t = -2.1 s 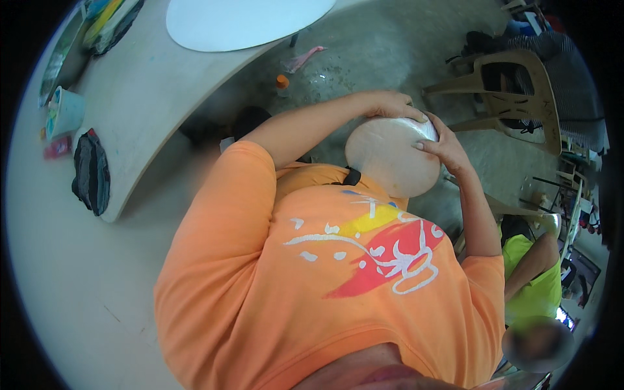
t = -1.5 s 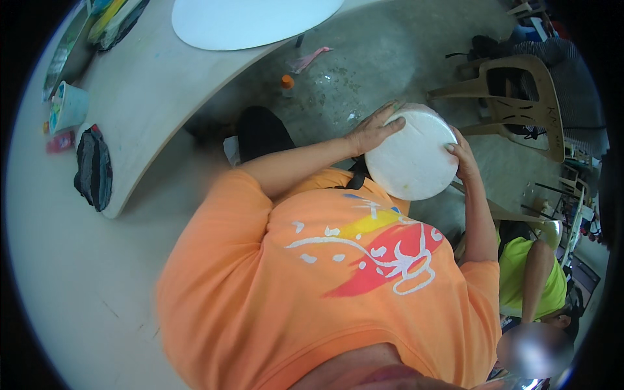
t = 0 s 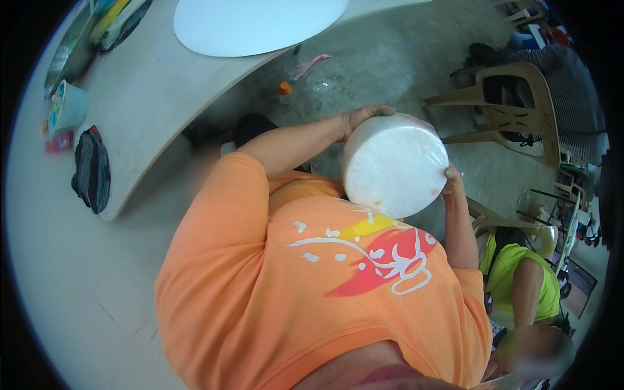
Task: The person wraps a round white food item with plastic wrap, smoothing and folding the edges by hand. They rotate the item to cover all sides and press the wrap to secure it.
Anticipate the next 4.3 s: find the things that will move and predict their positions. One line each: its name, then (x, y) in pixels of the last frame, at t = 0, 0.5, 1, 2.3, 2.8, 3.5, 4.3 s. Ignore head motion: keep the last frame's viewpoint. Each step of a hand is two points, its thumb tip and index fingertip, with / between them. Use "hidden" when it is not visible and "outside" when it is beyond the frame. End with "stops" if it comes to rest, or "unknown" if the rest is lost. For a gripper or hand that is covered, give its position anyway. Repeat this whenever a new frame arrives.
round white plastic-wrapped cake: (395, 166) (411, 163) (395, 153) (401, 158) (391, 158) (396, 169) (401, 173)
left hand: (391, 108)/(399, 129) (359, 95)/(357, 96) (366, 104)/(375, 108) (353, 114)/(356, 115) (380, 125)/(381, 106) (379, 142)/(391, 121) (381, 150)/(390, 127)

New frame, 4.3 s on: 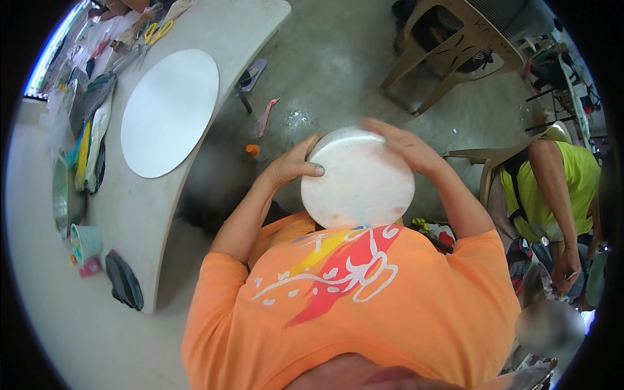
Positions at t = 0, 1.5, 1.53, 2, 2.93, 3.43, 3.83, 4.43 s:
round white plastic-wrapped cake: (358, 179) (384, 137) (383, 137) (364, 149) (354, 159) (363, 147) (361, 159) (351, 152)
left hand: (323, 172)/(333, 142) (308, 143)/(316, 139) (306, 142)/(311, 138) (305, 130)/(322, 131) (320, 142)/(331, 140) (286, 155)/(288, 159) (285, 150)/(282, 154) (264, 146)/(256, 142)
right hand: (387, 141)/(372, 116) (414, 123)/(397, 122) (414, 123)/(396, 122) (401, 129)/(384, 129) (386, 136)/(370, 136) (398, 134)/(382, 134) (397, 153)/(388, 153) (382, 143)/(386, 153)

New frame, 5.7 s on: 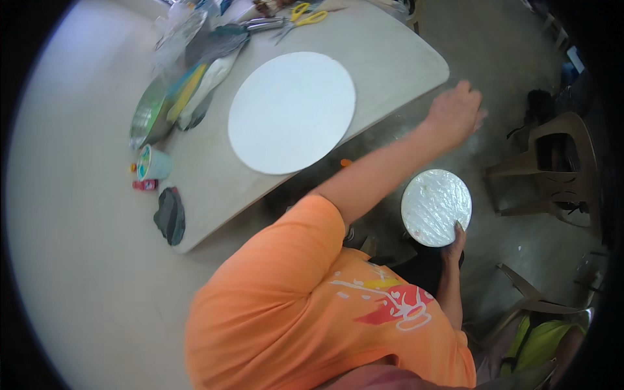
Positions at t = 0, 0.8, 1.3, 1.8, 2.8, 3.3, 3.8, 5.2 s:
round white plastic-wrapped cake: (437, 208) (446, 198) (459, 193) (451, 209) (450, 200) (455, 187) (465, 194) (465, 180)
pink piping bag: (478, 118) (263, 50) (222, 115) stops
left hand: (482, 118)/(471, 110) (228, 73)/(235, 64) (441, 191)/(426, 157) (405, 164)/(411, 180) (411, 165)/(429, 171) (412, 158)/(421, 160) (420, 178)/(431, 196) (421, 216)/(420, 191)
right hand: (457, 223)/(455, 214) (472, 219)/(464, 205) (486, 218)/(479, 200) (480, 233)/(471, 216) (485, 222)/(470, 207) (487, 216)/(480, 202) (496, 221)/(485, 205) (489, 213)/(475, 193)

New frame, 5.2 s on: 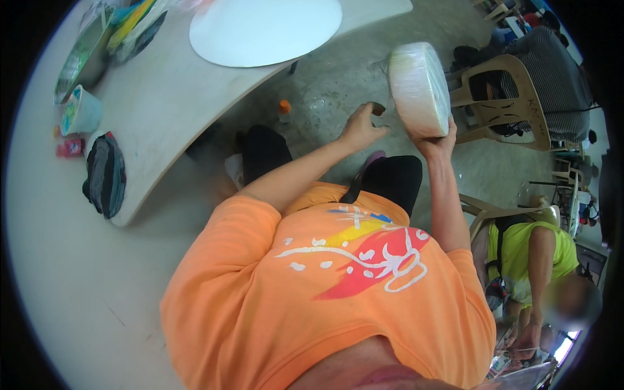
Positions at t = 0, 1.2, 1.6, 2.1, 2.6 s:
round white plastic-wrapped cake: (419, 91) (405, 96) (427, 104) (414, 99) (411, 100)
left hand: (384, 126)/(377, 106) (395, 102)/(391, 97) (359, 105)/(357, 98) (375, 100)/(380, 100) (375, 113)/(375, 111)
right hand: (448, 116)/(430, 102) (437, 120)/(417, 108) (452, 126)/(436, 114) (444, 120)/(427, 110) (443, 122)/(424, 109)

